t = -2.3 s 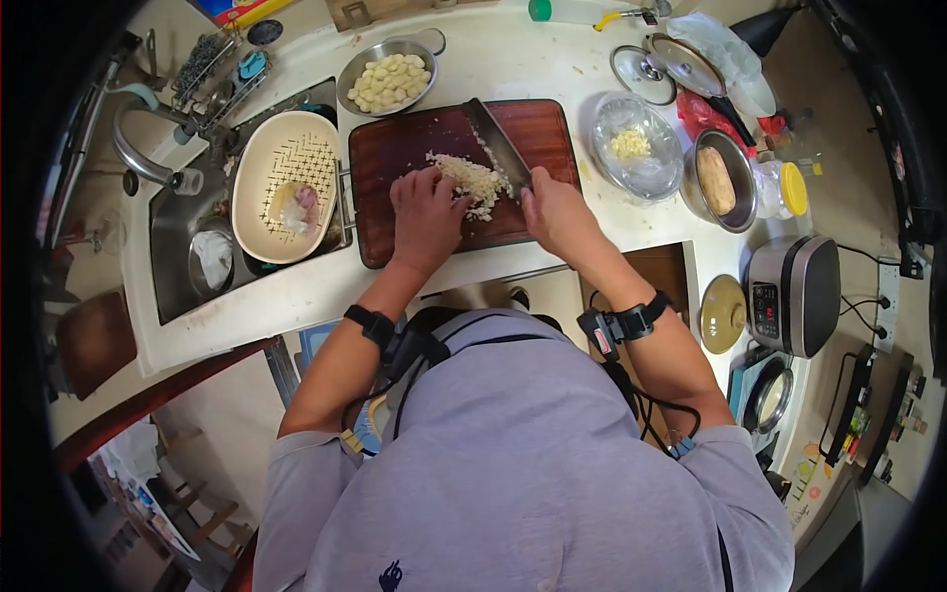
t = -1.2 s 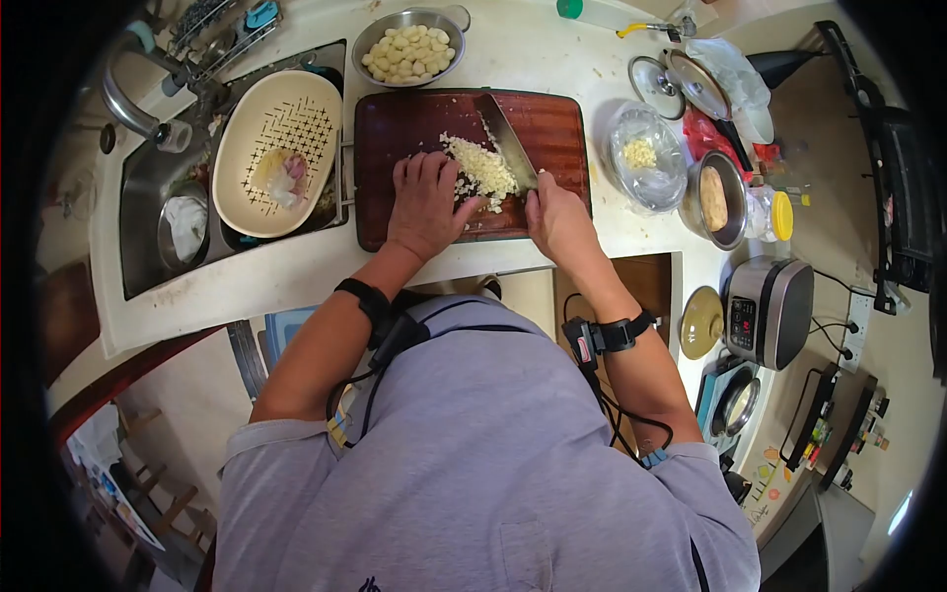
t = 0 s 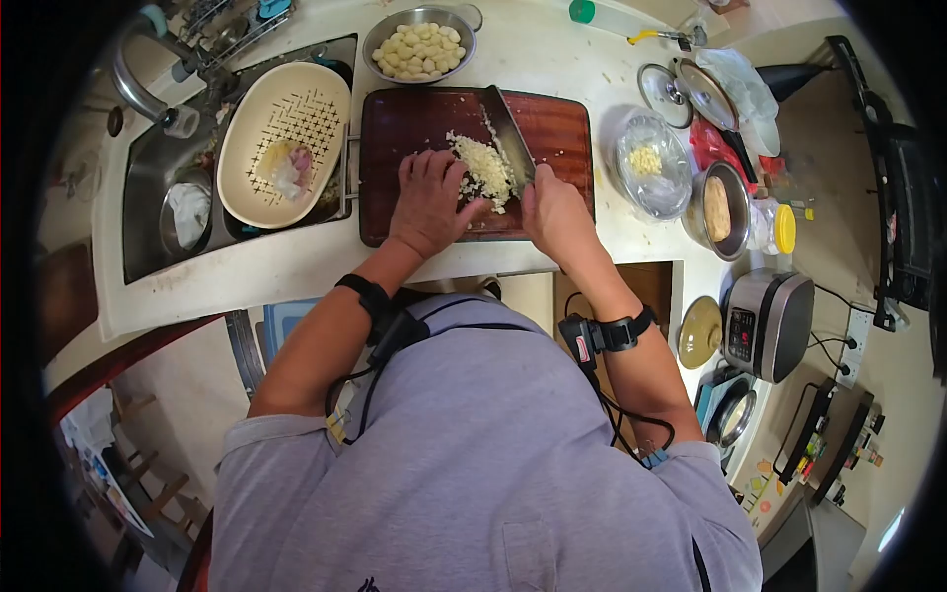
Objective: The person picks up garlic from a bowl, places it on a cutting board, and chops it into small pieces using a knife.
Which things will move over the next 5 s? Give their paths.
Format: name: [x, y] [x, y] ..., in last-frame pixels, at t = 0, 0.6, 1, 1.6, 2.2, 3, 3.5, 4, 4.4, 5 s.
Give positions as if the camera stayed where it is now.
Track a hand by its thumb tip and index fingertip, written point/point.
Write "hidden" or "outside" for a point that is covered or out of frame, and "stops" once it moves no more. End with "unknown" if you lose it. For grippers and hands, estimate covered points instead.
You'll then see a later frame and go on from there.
kitchen cleaver: [512, 144] [512, 146] [512, 147] [518, 148] [540, 147] [549, 159] [511, 180] [502, 197] [501, 199] [521, 202]
pile of chopped garlic: [482, 169] [482, 169] [482, 169] [482, 169] [482, 169] [482, 169] [500, 158] stops
left hand: [479, 202]/[465, 165] [481, 210]/[469, 169] [481, 212]/[469, 171] [487, 205]/[471, 165] [523, 250]/[529, 181] [482, 172]/[477, 138] [510, 230]/[519, 207] [514, 228]/[523, 206] [522, 220]/[539, 202] [513, 230]/[518, 209]
right hand: [527, 188]/[536, 188] [527, 193]/[539, 195] [522, 193]/[533, 192] [528, 192]/[539, 192] [547, 173]/[539, 188] [568, 209]/[575, 204] [559, 231]/[559, 217] [549, 239]/[548, 230] [548, 244]/[549, 236] [560, 247]/[561, 238]

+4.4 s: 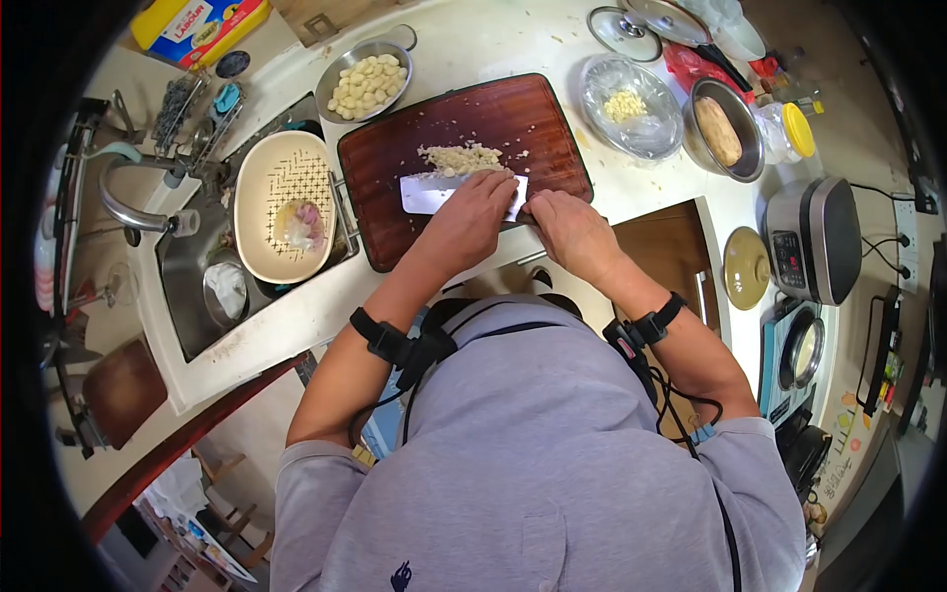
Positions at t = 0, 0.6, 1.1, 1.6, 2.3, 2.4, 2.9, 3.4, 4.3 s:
kitchen cleaver: [478, 194] [499, 190] [510, 194] [511, 189] [482, 144] [483, 145] [484, 150] [485, 144] [502, 136]
left hand: [504, 207]/[515, 184] [496, 220]/[494, 198] [500, 194]/[502, 175] [454, 155]/[456, 134] [479, 206]/[435, 161] stops
right hand: [539, 221]/[537, 214] [553, 220]/[550, 212] [565, 228]/[563, 220] [564, 226]/[563, 211] [523, 176]/[530, 168] [525, 184]/[533, 175] [518, 191]/[527, 183] [521, 183]/[530, 172] [533, 175]/[544, 166]

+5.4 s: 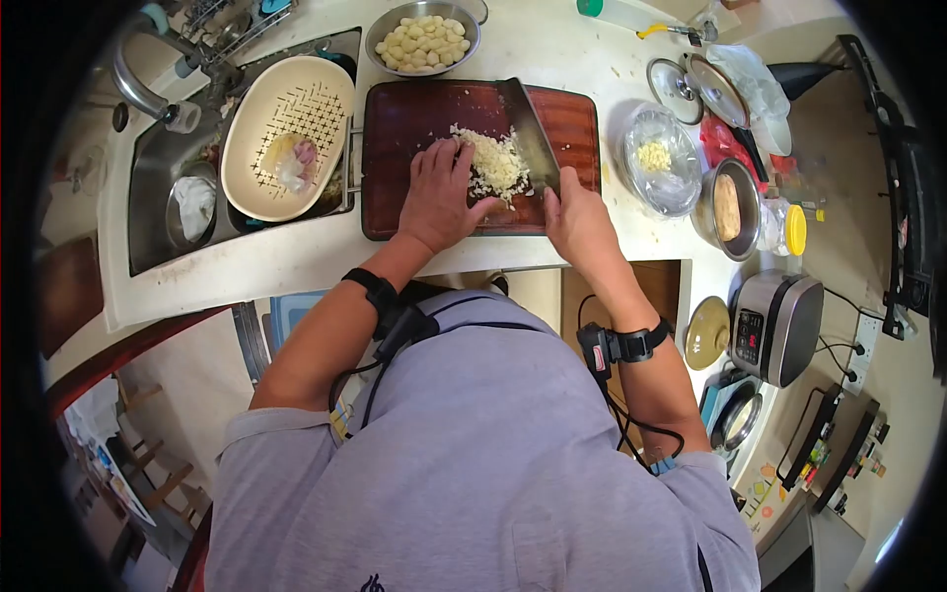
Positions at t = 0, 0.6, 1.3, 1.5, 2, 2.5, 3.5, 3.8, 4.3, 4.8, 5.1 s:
kitchen cleaver: [533, 139] [509, 147] [527, 139] [514, 147] [526, 138] [520, 142] [538, 135] [536, 135] [525, 141] [517, 146] [517, 145]

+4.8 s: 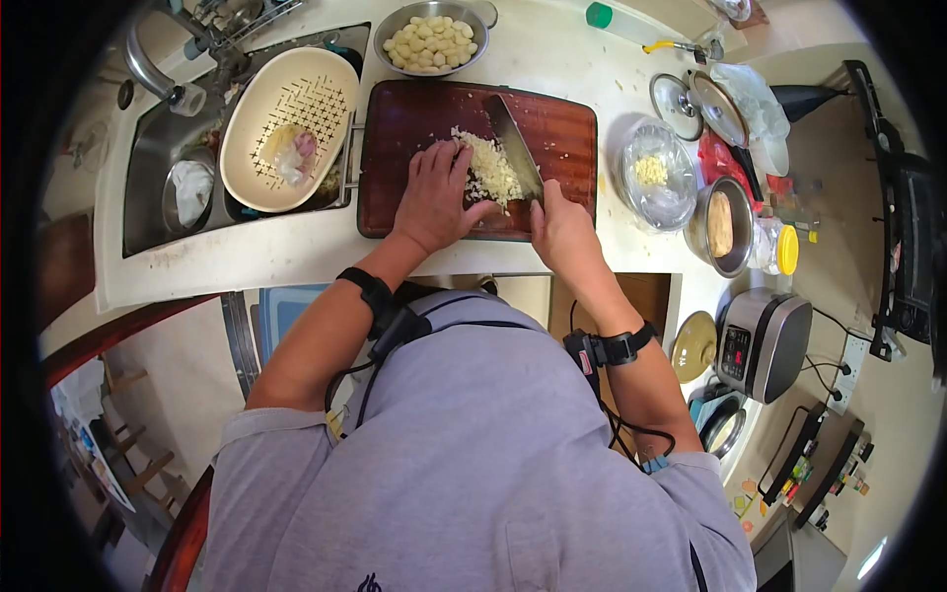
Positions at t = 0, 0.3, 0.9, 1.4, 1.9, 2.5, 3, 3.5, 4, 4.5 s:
kitchen cleaver: [516, 152] [517, 151] [517, 148] [528, 146] [533, 144] [560, 134] [575, 161] [563, 146] [530, 156] [547, 151]
right hand: [535, 206]/[547, 203] [536, 199]/[547, 197] [533, 202]/[544, 200] [541, 197]/[556, 195] [549, 196]/[561, 194] [572, 184]/[582, 181] [580, 215]/[591, 215] [571, 200]/[579, 201] [544, 207]/[555, 204] [559, 184]/[556, 205]

